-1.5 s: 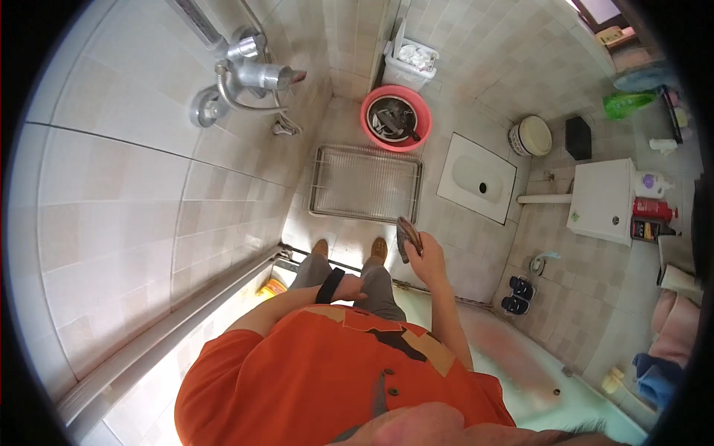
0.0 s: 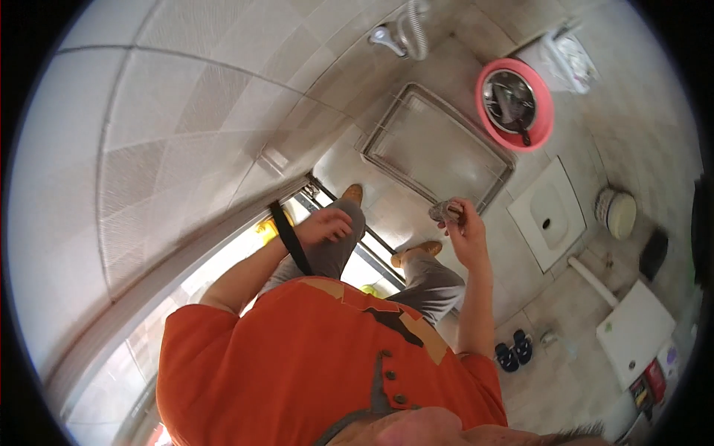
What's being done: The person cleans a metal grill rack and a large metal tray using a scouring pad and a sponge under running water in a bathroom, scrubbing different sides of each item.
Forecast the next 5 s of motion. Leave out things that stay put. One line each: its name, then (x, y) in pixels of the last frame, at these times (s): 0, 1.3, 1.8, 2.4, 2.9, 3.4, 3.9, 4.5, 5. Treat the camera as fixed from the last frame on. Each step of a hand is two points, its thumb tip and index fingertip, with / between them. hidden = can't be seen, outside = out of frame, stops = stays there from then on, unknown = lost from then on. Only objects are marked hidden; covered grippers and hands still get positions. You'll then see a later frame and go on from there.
round gray scouring sponge: (444, 212) (419, 156) (390, 150) (355, 156) (351, 146) (352, 145) (353, 145) (373, 136) (427, 122)
yellow dish soap bottle: (271, 227) (295, 217) (329, 162) (332, 163) (331, 164) (331, 163) (334, 161) stops
left hand: (343, 224)/(350, 225) (287, 227)/(282, 230) (324, 170)/(317, 167) (335, 154)/(333, 143) (338, 131)/(339, 120) (342, 131)/(341, 119) (338, 128)/(341, 122) (357, 130)/(356, 116) (405, 58)/(399, 38)
right hand: (449, 219)/(448, 204) (414, 164)/(412, 155) (393, 158)/(395, 143) (363, 159)/(355, 150) (358, 148)/(353, 137) (357, 150)/(352, 138) (360, 149)/(355, 139) (380, 142)/(376, 129) (433, 131)/(434, 118)

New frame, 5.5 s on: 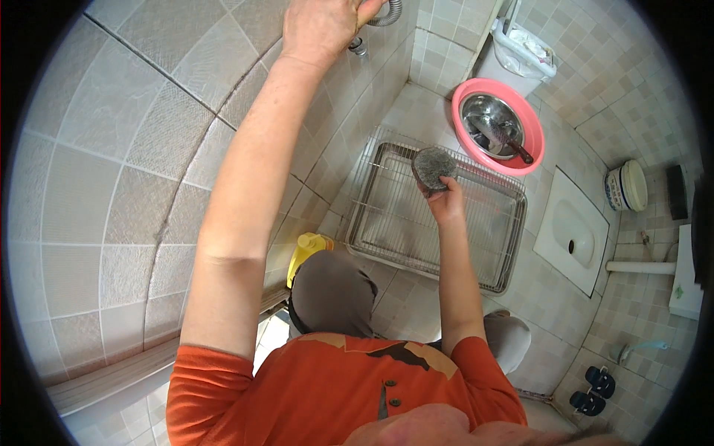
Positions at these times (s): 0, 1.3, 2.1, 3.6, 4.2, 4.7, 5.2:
round gray scouring sponge: (433, 168) (424, 151) (372, 179) (433, 230) (440, 217) (447, 196) (450, 189)
metal wire grill rack: (436, 206) (431, 202) (427, 201) stops
left hand: (384, 3)/(352, 14) (354, 183)/(349, 193) (351, 169)/(355, 180) (341, 167)/(344, 180) stops
right hand: (441, 177)/(435, 165) (424, 164)/(424, 144) (373, 202)/(364, 184) (424, 247)/(427, 231) (432, 228)/(440, 209) (441, 208)/(444, 193) (439, 204)/(446, 184)

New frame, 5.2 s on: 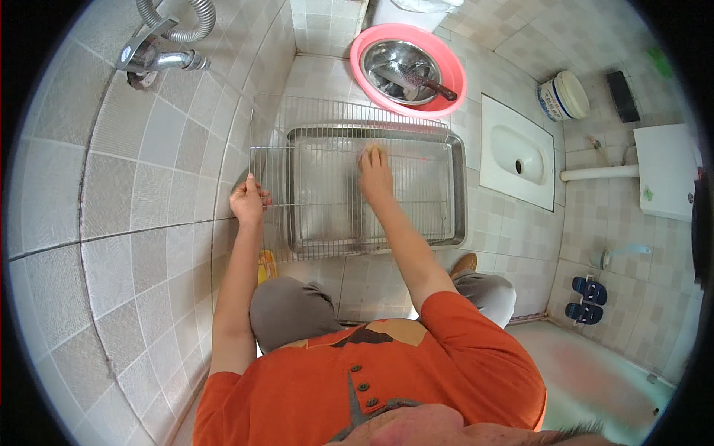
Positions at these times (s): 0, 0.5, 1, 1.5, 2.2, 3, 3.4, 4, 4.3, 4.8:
round gray scouring sponge: (373, 154) (419, 150) (423, 158) (384, 187) (305, 213) (348, 164) (367, 153) (386, 131) (491, 83) (510, 132)
metal wire grill rack: (348, 178) (347, 178) (347, 179) (353, 176) (355, 183) (352, 177) (351, 185) (356, 181) (379, 148) (362, 130)
left hand: (251, 175)/(258, 185) (247, 172)/(255, 184) (246, 175)/(253, 187) (255, 170)/(257, 178) (255, 155)/(268, 163) (279, 158)/(282, 161) (288, 173)/(296, 169) (302, 166)/(311, 161) (335, 147)/(353, 140) (276, 123)/(282, 101)
right hand: (366, 173)/(366, 150) (416, 159)/(423, 145) (419, 168)/(426, 155) (379, 192)/(384, 182) (311, 233)/(301, 217) (349, 181)/(348, 165) (375, 154)/(376, 140) (390, 140)/(386, 119) (492, 76)/(492, 66) (486, 130)/(488, 117)

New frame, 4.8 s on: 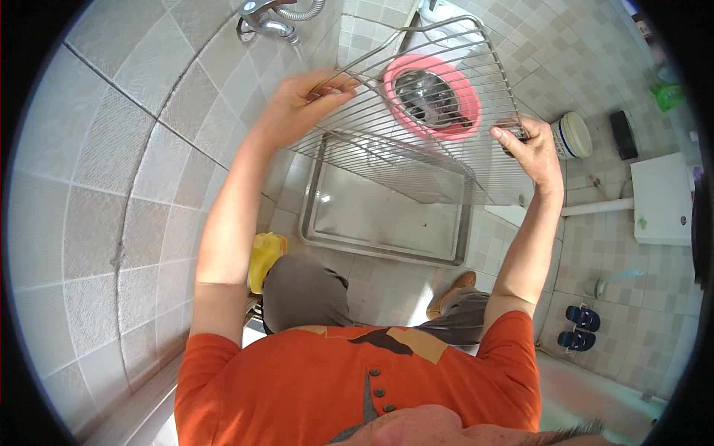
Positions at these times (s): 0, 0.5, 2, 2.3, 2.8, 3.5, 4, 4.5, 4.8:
round gray scouring sponge: (513, 135) hidden (316, 143) (327, 153) (355, 112) (368, 133) (362, 101) (330, 104) (345, 111)
metal wire grill rack: (407, 117) (379, 156) (373, 180) (376, 178) (373, 174) (372, 177) (375, 177) (375, 182) (376, 183)
left hand: (347, 97)/(352, 84) (303, 102)/(326, 116) (292, 157)/(298, 167) (294, 158)/(300, 169) (292, 159)/(298, 171) (288, 161)/(294, 174) (294, 159)/(299, 174) (296, 166)/(301, 181) (295, 170)/(299, 187)
right hand: (495, 131)/(498, 124) (444, 207)/(438, 190) (316, 161)/(312, 142) (321, 178)/(317, 156) (355, 132)/(350, 116) (360, 139)/(359, 127) (348, 112)/(346, 100) (326, 119)/(320, 107) (341, 122)/(338, 110)

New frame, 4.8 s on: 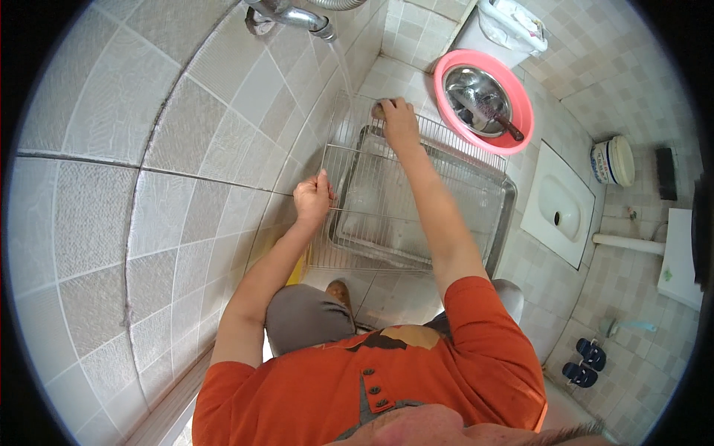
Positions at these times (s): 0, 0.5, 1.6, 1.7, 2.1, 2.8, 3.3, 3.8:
round gray scouring sponge: (384, 109) (361, 148) (455, 229) (437, 217) (469, 232) (488, 192) (481, 210) (500, 201)
left hand: (323, 173)/(327, 191) (319, 173)/(323, 190) (338, 162)/(335, 164) (336, 158)/(334, 162) (328, 153)/(326, 162) (329, 168)/(316, 171) stops
right hand: (379, 121)/(375, 107) (368, 144)/(361, 135) (439, 229)/(445, 219) (427, 220)/(435, 211) (457, 224)/(461, 219) (480, 198)/(491, 186) (469, 209)/(478, 204) (492, 200)/(497, 196)

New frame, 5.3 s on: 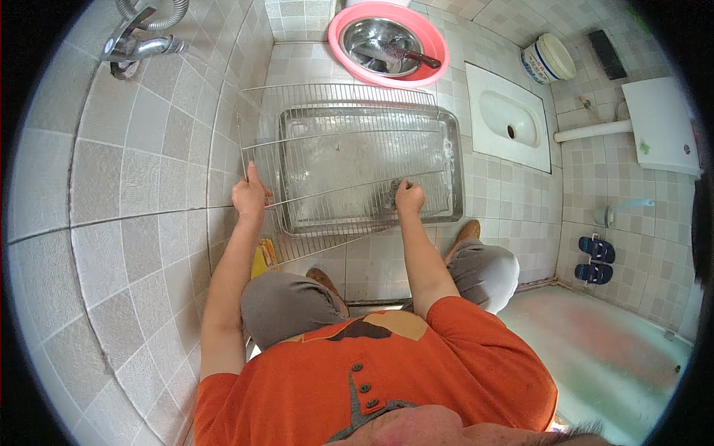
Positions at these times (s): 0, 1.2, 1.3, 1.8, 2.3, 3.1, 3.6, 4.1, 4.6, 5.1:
round gray scouring sponge: (397, 193) (461, 119) (465, 108) (440, 74) (416, 122) (501, 83) (479, 60) (352, 54) hidden hidden
metal wire grill rack: (344, 163) (381, 98) (391, 87) (390, 91) (359, 105) (407, 62) (400, 110) (328, 137) (345, 132) (338, 136)
left hand: (251, 163)/(261, 185) (268, 144)/(290, 161) (280, 146)/(302, 163) (300, 165)/(317, 179) (286, 170)/(300, 184) (275, 106)/(260, 103) (272, 121)/(281, 121) (234, 150)/(249, 168) (245, 120)/(256, 141) (246, 121)/(251, 140)
right hand: (403, 180)/(408, 188) (461, 96)/(473, 93) (463, 82)/(476, 80) (444, 51)/(460, 47) (414, 88)/(410, 89) (495, 43)/(478, 47) (431, 51)/(440, 62) (340, 67)/(358, 60) (287, 77)/(287, 66) (279, 144)/(280, 139)

